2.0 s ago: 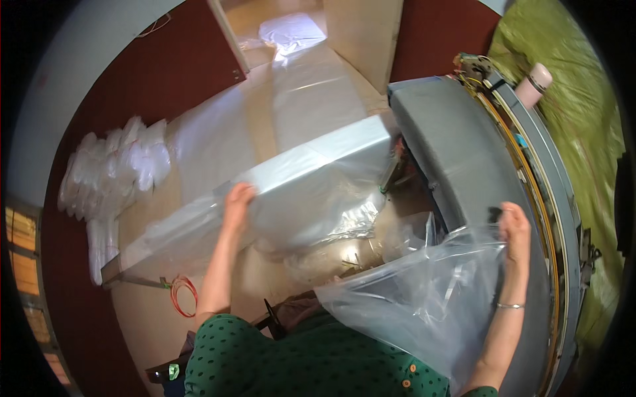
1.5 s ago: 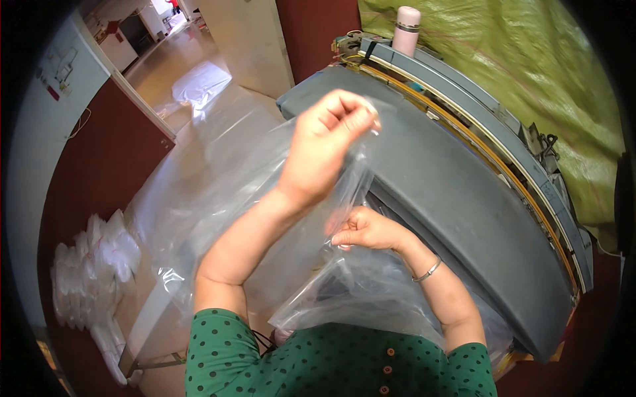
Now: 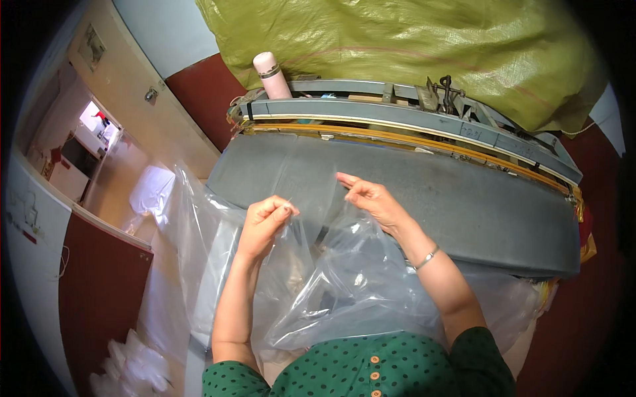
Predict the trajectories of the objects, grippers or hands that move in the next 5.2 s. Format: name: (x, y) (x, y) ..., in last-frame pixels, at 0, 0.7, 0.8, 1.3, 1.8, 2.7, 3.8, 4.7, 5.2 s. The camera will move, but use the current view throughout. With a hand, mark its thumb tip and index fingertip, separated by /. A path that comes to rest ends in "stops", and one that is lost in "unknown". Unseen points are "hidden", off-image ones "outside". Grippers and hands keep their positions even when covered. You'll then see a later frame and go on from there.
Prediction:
clear plastic sheet: (333, 273) (324, 278) (320, 280) (365, 283) (314, 266) (423, 256) (436, 279) (392, 273) (385, 258)
left hand: (288, 207)/(294, 212) (274, 229)/(279, 229) (292, 223)/(293, 220) (331, 266)/(328, 262) (158, 167)/(155, 164) (272, 141)/(268, 142) (420, 274)/(427, 249) (265, 252)/(276, 247) (212, 167)/(205, 155)
right hand: (349, 196)/(349, 199) (339, 202)/(336, 194) (353, 200)/(351, 195) (567, 191)/(568, 188) (579, 232)/(580, 233) (576, 239)/(576, 244) stops

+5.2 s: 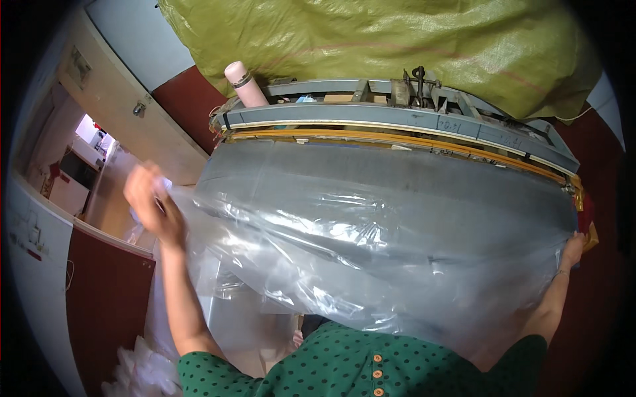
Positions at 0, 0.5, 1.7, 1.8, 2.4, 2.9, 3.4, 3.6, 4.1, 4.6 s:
clear plastic sheet: (358, 263) (363, 270) (375, 260) (377, 260) (440, 243) (411, 221) (411, 210) (408, 207) (411, 210) (403, 228)
left hand: (177, 188)/(170, 177) (266, 237)/(258, 220) (270, 182)/(265, 175) (270, 183)/(265, 174) (231, 158)/(231, 162) (238, 140)/(241, 143) (242, 134)/(241, 139) (234, 135)/(233, 136) (221, 140)/(220, 142) (270, 157)/(268, 162)
right hand: (575, 229)/(576, 235) (575, 230)/(577, 232) (585, 243)/(583, 241) (585, 242)/(583, 239) (582, 206)/(578, 208) (558, 182)/(558, 186) (554, 175)/(556, 181) (556, 176)/(559, 182) (564, 179)/(562, 181) (582, 222)/(586, 218)

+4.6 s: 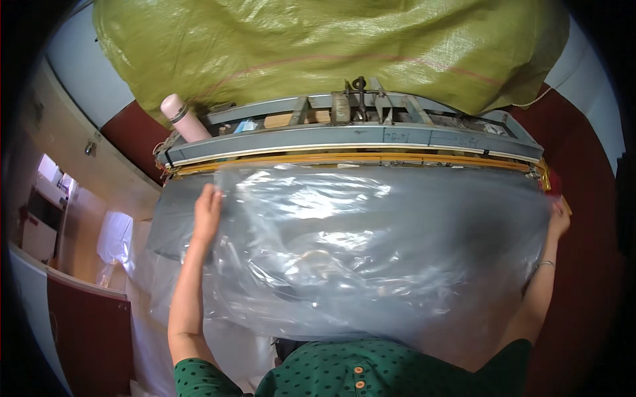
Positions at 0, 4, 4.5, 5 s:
clear plastic sheet: (363, 248) (349, 268) (353, 270) (363, 258)
left hand: (218, 192)/(217, 198) (233, 190)/(232, 191) (248, 192)/(244, 188) (213, 176)/(216, 181)

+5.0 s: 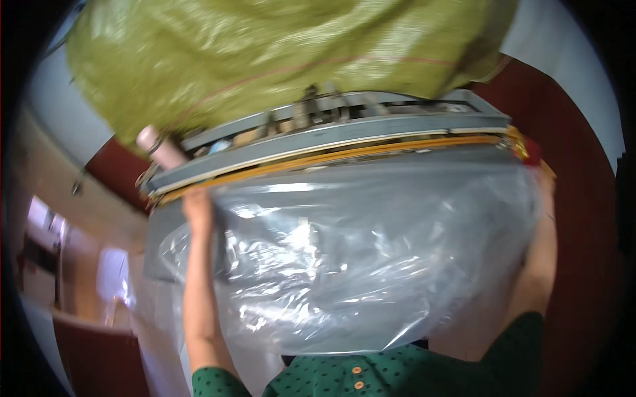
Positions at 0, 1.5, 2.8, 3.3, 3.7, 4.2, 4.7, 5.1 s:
clear plastic sheet: (353, 253) (327, 246) (444, 254) (388, 267) (390, 262) (339, 267) (356, 262) (367, 261)
left hand: (205, 193)/(209, 198) (183, 200)/(181, 200) (405, 289)/(412, 274) (198, 259)/(204, 246) (317, 293)/(315, 288) (122, 221)/(116, 216) (217, 239)/(208, 225) (197, 216)/(196, 214)
right hand: (522, 164)/(522, 167) (456, 106)/(460, 102) (528, 185)/(531, 186) (527, 186)/(531, 188) (528, 184)/(531, 185) (521, 180)/(524, 184) (532, 188)/(535, 191) (532, 187)/(534, 191)

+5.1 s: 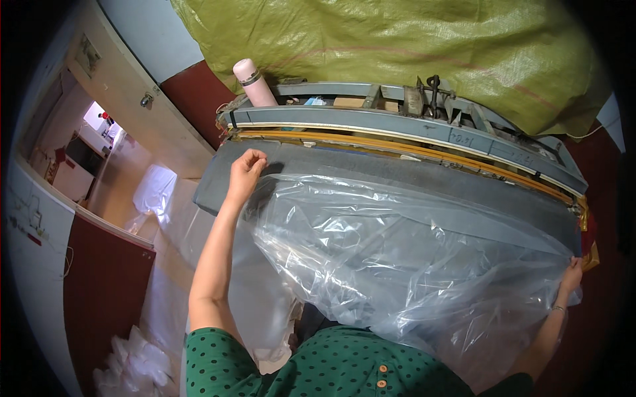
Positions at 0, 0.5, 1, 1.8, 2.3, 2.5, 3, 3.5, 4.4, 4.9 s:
clear plastic sheet: (407, 263) (401, 257) (407, 261) (415, 251) (412, 243) (412, 243) (408, 248) (407, 243) (464, 278) (468, 289)
left hand: (268, 162)/(267, 159) (280, 158)/(280, 160) (298, 164)/(297, 150) (261, 136)/(261, 138) (262, 133)/(264, 139) (265, 132)/(265, 138) (262, 132)/(259, 136) (248, 143)/(244, 142) (223, 175)/(224, 175) (205, 218)/(206, 217)
right hand: (576, 257)/(576, 262) (576, 259)/(579, 262) (590, 269)/(589, 267) (586, 228)/(585, 233) (565, 199)/(564, 204) (565, 199)/(566, 204) (570, 206)/(571, 207) (502, 310)/(508, 294) (516, 328)/(518, 324) unknown

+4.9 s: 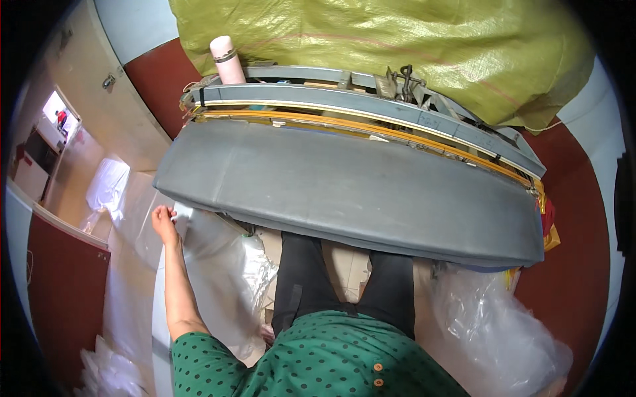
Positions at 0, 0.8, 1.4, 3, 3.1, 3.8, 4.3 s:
clear plastic sheet: (439, 265) (484, 289) stops
clear plastic sheet: (204, 278) (204, 278) (204, 278) (216, 266) (216, 267) (203, 261) (205, 272)
left hand: (165, 204)/(167, 204) (200, 158)/(197, 160) (197, 158)/(195, 163) (177, 254)/(179, 253) (177, 254)/(179, 253) (167, 266)/(166, 266) (193, 285)/(190, 285)

